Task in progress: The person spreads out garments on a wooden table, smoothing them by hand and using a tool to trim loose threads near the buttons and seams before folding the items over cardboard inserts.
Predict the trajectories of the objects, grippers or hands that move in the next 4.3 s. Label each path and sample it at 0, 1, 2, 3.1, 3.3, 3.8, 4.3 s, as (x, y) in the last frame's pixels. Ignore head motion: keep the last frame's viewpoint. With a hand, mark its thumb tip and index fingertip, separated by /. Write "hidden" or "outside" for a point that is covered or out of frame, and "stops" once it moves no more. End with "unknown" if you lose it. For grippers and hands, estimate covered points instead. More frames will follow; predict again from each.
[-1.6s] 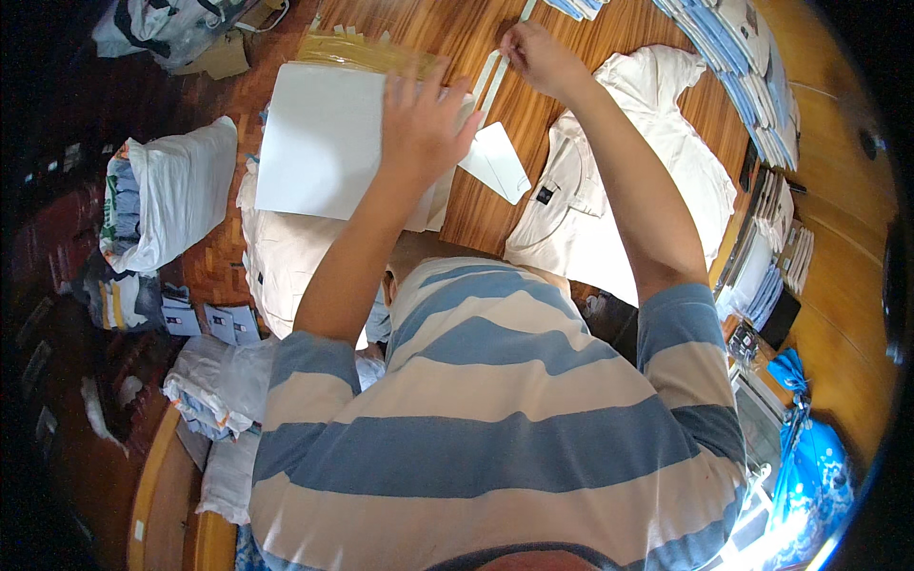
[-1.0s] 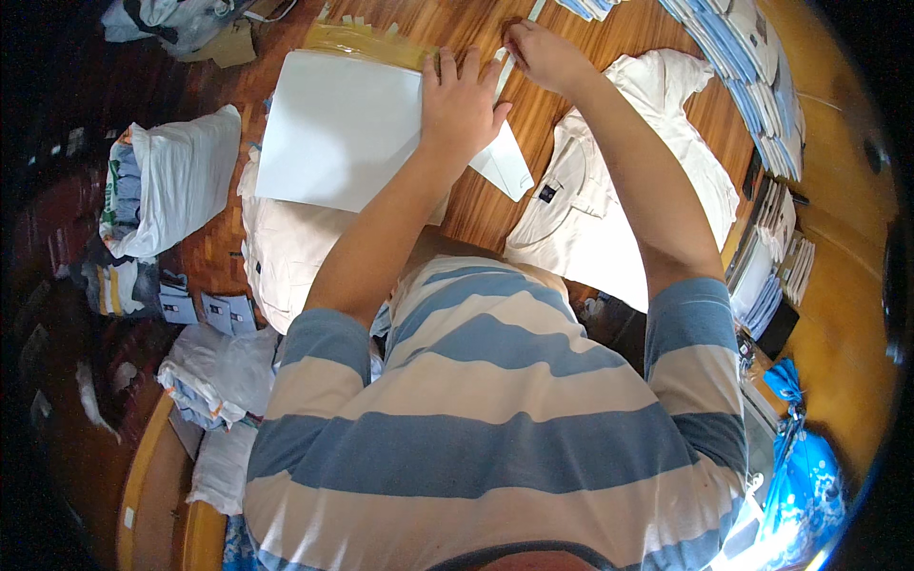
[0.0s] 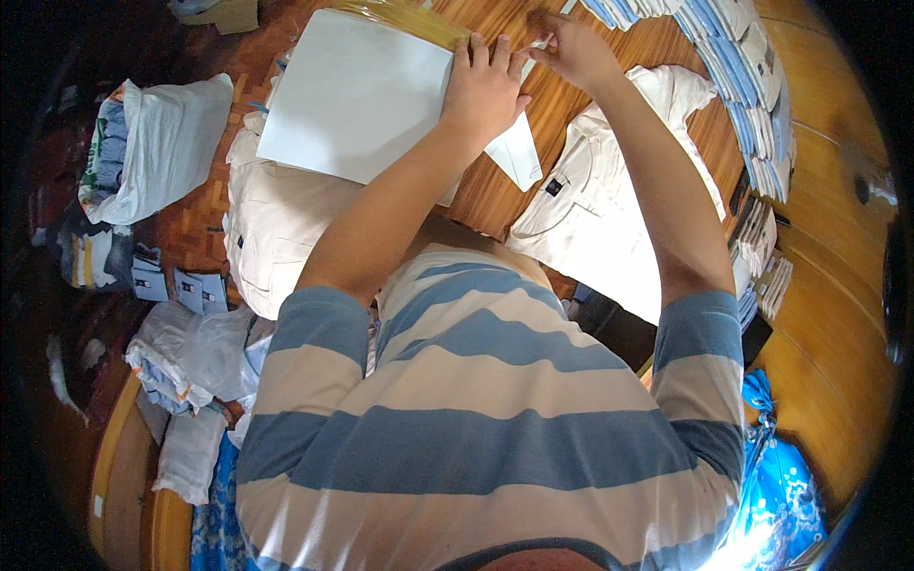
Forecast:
small white sticker: (537, 47) hidden (678, 220) (611, 223) (602, 218) (612, 231) (605, 222)
left hand: (523, 94)/(520, 52) (523, 96)/(516, 55) (669, 206)/(664, 195) (596, 220)/(591, 216) (582, 218)/(575, 216) (601, 229)/(595, 224) (594, 226)/(591, 226)
right hand: (531, 47)/(545, 37) (533, 52)/(530, 47) (677, 210)/(697, 194) (613, 212)/(610, 204) (607, 208)/(606, 200) (616, 223)/(611, 210) (605, 209)/(607, 203)

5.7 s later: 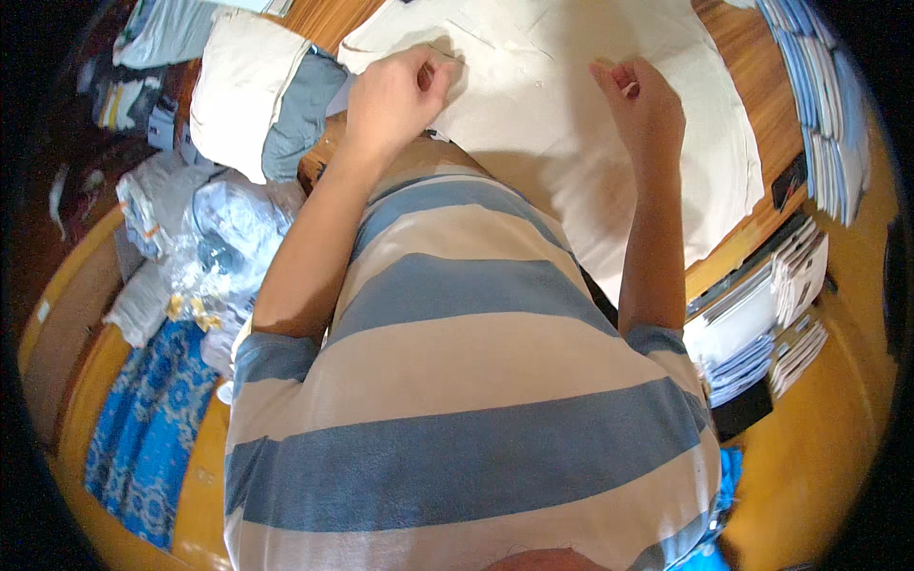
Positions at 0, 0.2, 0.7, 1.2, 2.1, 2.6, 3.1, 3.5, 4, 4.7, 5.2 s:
cream buttoned shirt: (571, 93) (571, 93) (571, 93) (571, 93) (571, 104) (548, 79) (190, 187) (208, 419) (240, 417) (246, 397) (268, 362)
left hand: (459, 68)/(449, 65) (487, 87)/(501, 55) (444, 102)/(463, 83) (339, 129)/(337, 134) (492, 120)/(502, 122) (392, 134)/(419, 127) (204, 309)/(202, 291) (268, 471)/(265, 462) (297, 486)/(300, 479) (317, 440)/(319, 434) (345, 382)/(348, 377)
right hand: (587, 72)/(602, 74) (532, 83)/(547, 55) (401, 283)/(412, 241) (206, 463)/(180, 451) (651, 21)/(689, 28) outside unknown

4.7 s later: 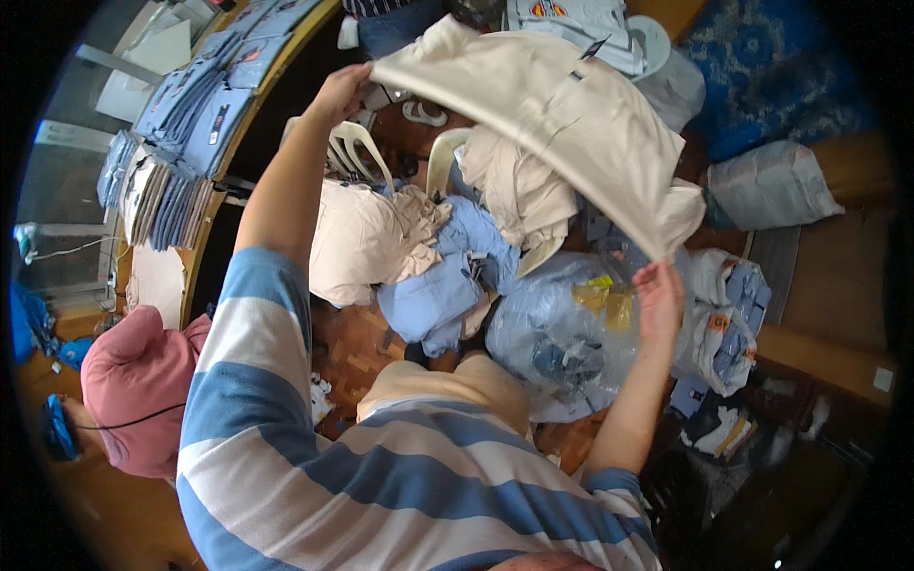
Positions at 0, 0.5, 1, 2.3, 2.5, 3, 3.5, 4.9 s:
cream buttoned shirt: (550, 114) (507, 177) (507, 177) (507, 177) (507, 177) (507, 177) (507, 177) hidden
cream buttoned shirt: (505, 485) (505, 485) (505, 485) (505, 485) (505, 485) (505, 485) (494, 505) (546, 551)
left hand: (369, 63)/(368, 76) (364, 178)/(368, 178) (413, 386)/(415, 386) (368, 492)/(375, 485) (376, 432)/(376, 421) (372, 384)/(378, 371) (423, 446)/(431, 435) outside
right hand: (666, 262)/(659, 261) (590, 313)/(585, 309) (423, 391)/(422, 381) (378, 523)/(383, 518) (436, 519)/(438, 518) (462, 531)/(457, 524) (457, 547)/(452, 539) outside

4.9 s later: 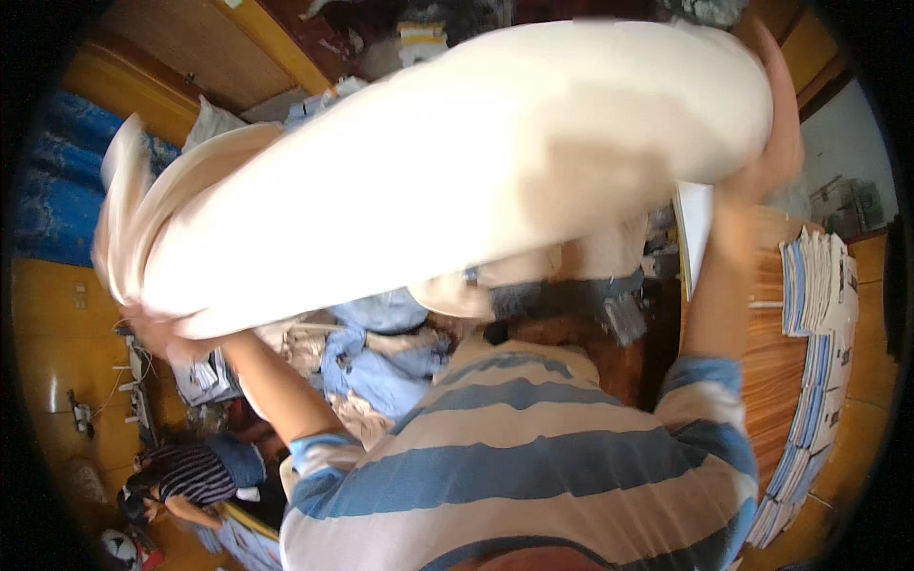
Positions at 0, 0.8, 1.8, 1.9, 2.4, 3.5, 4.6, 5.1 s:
cream buttoned shirt: (443, 178) (607, 498) (788, 484) (787, 485) (701, 433) (660, 512) hidden (696, 435)
left hand: (197, 244)/(166, 229) (580, 156)/(589, 127) (882, 312)/(887, 317) (867, 317)/(877, 322) (705, 370)/(716, 356) (626, 368)/(624, 358) unknown
right hand: (639, 111)/(638, 85) outside outside (749, 569)/(750, 570) (652, 519)/(654, 534) outside unknown

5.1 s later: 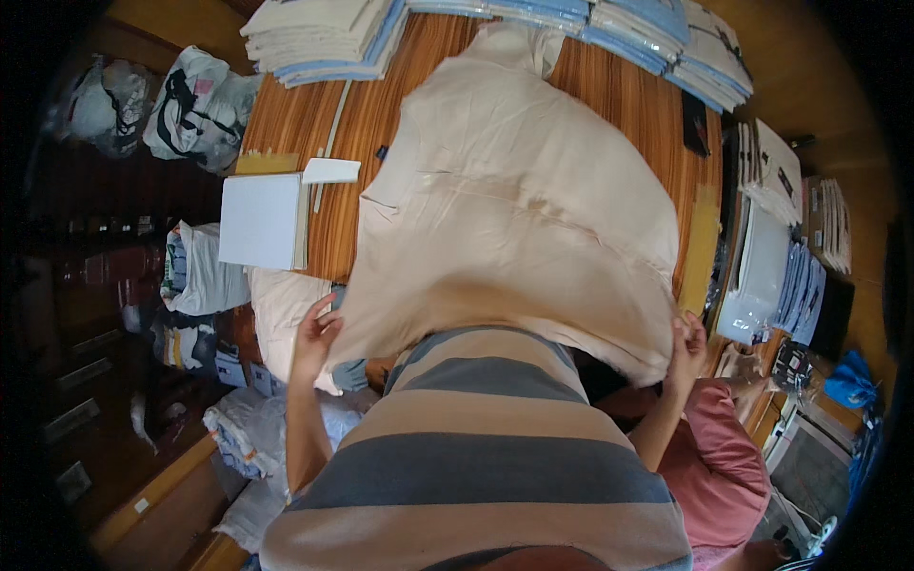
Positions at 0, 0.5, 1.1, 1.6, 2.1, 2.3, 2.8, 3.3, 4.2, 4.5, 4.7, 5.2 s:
cream buttoned shirt: (514, 214) (515, 229) (543, 203) (494, 182) stops
left hand: (339, 324)/(333, 296) (405, 254)/(397, 219) (539, 137)/(545, 104) (533, 144)/(540, 110) (483, 159)/(485, 119) (403, 235)/(397, 193) (431, 206)/(441, 180) (423, 199)/(432, 175) stops
right hand: (679, 323)/(686, 314) (641, 357)/(663, 349) (578, 151)/(593, 123) (635, 178)/(658, 160) (629, 212)/(655, 191) (635, 293)/(658, 278) (447, 199)/(447, 193) (441, 202)/(439, 197) (440, 199)/(433, 193) (446, 201)/(441, 195) (451, 201)/(447, 196) (440, 199)/(434, 191)

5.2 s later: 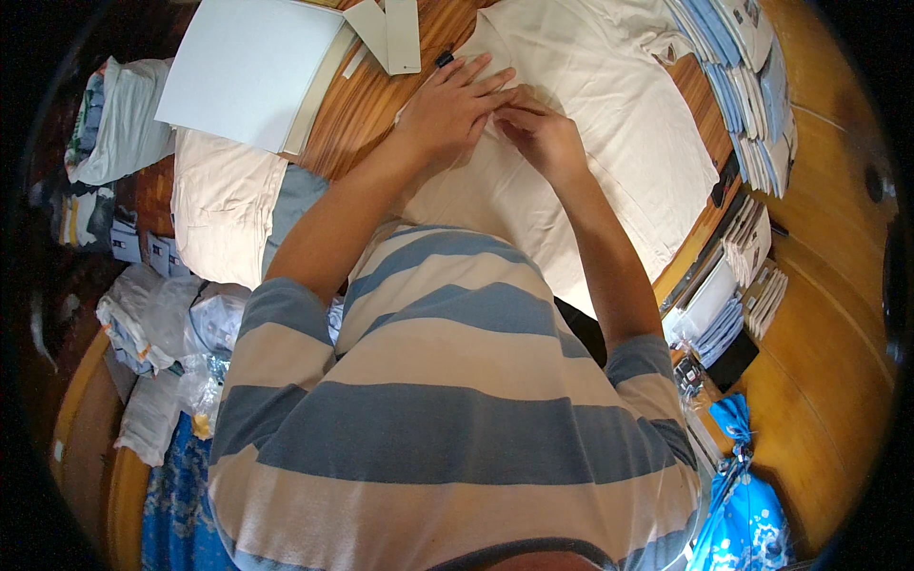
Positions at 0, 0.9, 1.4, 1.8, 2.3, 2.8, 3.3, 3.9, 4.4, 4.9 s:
tiny white sticker: hidden hidden hidden hidden (546, 220) (580, 269) (569, 311) (541, 313) (461, 275) (380, 244)
left hand: (487, 108)/(514, 89) (483, 102)/(509, 84) (482, 101)/(506, 80) (470, 98)/(493, 82) (515, 143)/(537, 133) (568, 277)/(592, 266) (563, 310)/(571, 304) (534, 313)/(535, 305) (452, 283)/(461, 266) (370, 258)/(381, 243)
right hand: (504, 124)/(502, 113) (508, 117)/(507, 108) (495, 109)/(494, 102) (493, 107)/(493, 91) (561, 229)/(555, 223) (586, 290)/(580, 283) (571, 329)/(587, 311) (544, 335)/(549, 330) (458, 300)/(459, 298) (381, 269)/(377, 260)

